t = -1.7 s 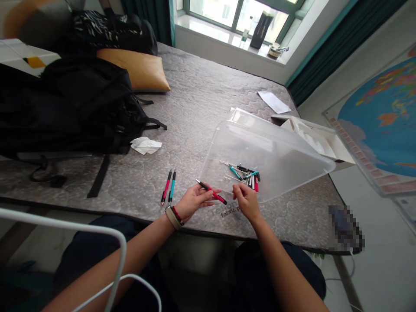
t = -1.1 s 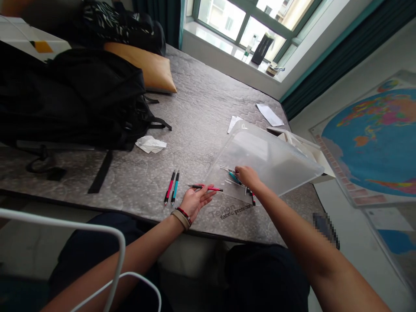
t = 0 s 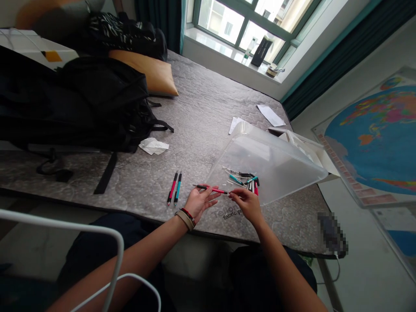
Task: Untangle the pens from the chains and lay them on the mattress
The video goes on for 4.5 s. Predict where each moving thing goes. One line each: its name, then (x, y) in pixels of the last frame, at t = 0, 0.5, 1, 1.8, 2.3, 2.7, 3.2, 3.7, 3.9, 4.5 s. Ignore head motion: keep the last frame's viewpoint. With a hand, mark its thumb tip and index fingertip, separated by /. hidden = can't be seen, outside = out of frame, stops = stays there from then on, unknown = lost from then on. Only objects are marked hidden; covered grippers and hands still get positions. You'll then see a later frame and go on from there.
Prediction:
right hand: (232, 193)/(232, 192) (230, 197)/(229, 196) (231, 198)/(229, 197) (232, 194)/(230, 202) (232, 196)/(229, 202) (234, 194)/(230, 201) (233, 195)/(231, 204) (233, 194)/(232, 205) (232, 196)/(231, 206) (226, 208)/(225, 215)

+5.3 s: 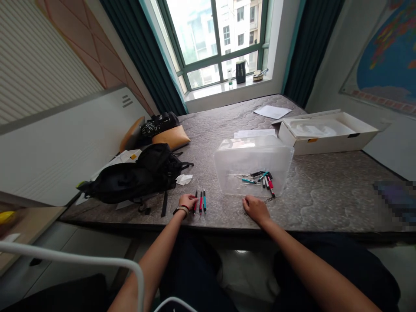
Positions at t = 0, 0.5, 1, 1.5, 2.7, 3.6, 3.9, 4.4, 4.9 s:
red pen with black grip: (196, 201) (200, 196) (202, 193) (202, 194) (201, 199) stops
black pen grip section: hidden hidden hidden hidden hidden hidden hidden (254, 169) (242, 201)
left hand: (202, 198)/(198, 198) (205, 197)/(200, 194) (209, 205)/(210, 196) (209, 207)/(211, 197) (208, 210)/(216, 205) (224, 209)/(230, 205) (224, 210)/(229, 205) (224, 212)/(229, 205) (227, 209)/(227, 200)
right hand: (245, 199)/(247, 204) (245, 200)/(247, 203) (245, 200)/(247, 204) (243, 199)/(245, 204) (248, 211)/(247, 213) (251, 179)/(249, 178) (258, 174)/(256, 175) (256, 172)/(255, 169) (245, 200)/(244, 199)

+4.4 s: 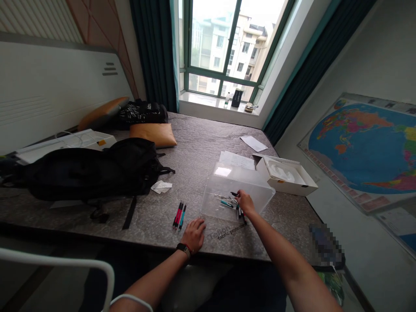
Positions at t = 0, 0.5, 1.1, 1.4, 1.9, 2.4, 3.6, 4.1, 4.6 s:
black pen grip section: (235, 194) (219, 224) (210, 222) (209, 222) (208, 221) stops
left hand: (200, 233)/(207, 227) (203, 230)/(205, 221) (205, 223)/(208, 220) stops
right hand: (236, 198)/(236, 195) (222, 224)/(221, 222) (217, 224)/(215, 224) (221, 214)/(219, 209) (232, 200)/(231, 198) unknown

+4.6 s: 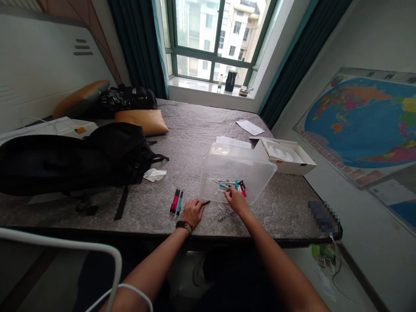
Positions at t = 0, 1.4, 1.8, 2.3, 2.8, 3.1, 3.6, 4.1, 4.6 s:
right hand: (225, 192)/(227, 191) (211, 198)/(211, 199) (209, 199)/(209, 200) (209, 200)/(208, 199) (236, 198)/(238, 197) (237, 199)/(237, 196) (232, 198)/(234, 200) (208, 200)/(209, 202) (205, 204)/(205, 201)

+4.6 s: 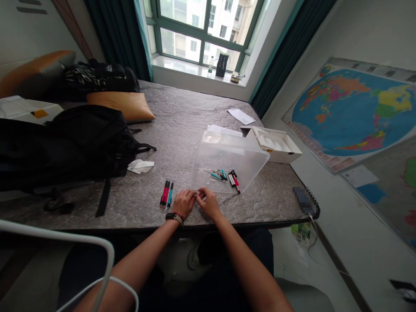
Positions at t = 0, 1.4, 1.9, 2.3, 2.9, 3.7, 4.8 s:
black pen grip section: (196, 193) (195, 193) (197, 195) (198, 196) (201, 198) (196, 196) (188, 199)
left hand: (194, 197)/(196, 194) (195, 198)/(197, 194) (201, 206)/(209, 206) (195, 211)/(205, 214) (199, 209)/(204, 202) (192, 204)/(198, 202) (189, 202)/(192, 199)
right hand: (196, 196)/(196, 193) (197, 196)/(195, 195) (204, 196)/(202, 198) (203, 199)/(201, 198) (202, 199)/(201, 198) (212, 197)/(211, 197) (212, 188)/(212, 187)

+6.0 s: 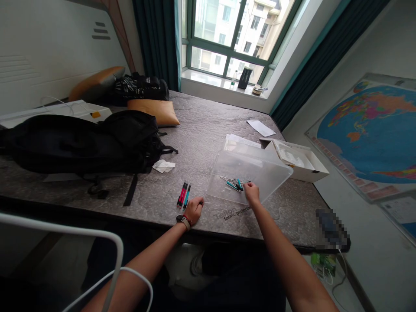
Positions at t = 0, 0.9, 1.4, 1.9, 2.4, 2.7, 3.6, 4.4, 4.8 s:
teal pen barrel: (239, 185) (232, 182) (211, 193) stops
left hand: (200, 205)/(203, 208) (206, 199)/(209, 201) (208, 202)/(210, 196) (208, 202)/(209, 206) stops
right hand: (244, 183)/(243, 185) (232, 185)/(233, 190) (210, 199)/(209, 198) (223, 208)/(222, 196) (222, 204)/(224, 196) (222, 204)/(222, 201) (218, 186)/(218, 185) (228, 192)/(225, 188) (226, 188)/(224, 188)

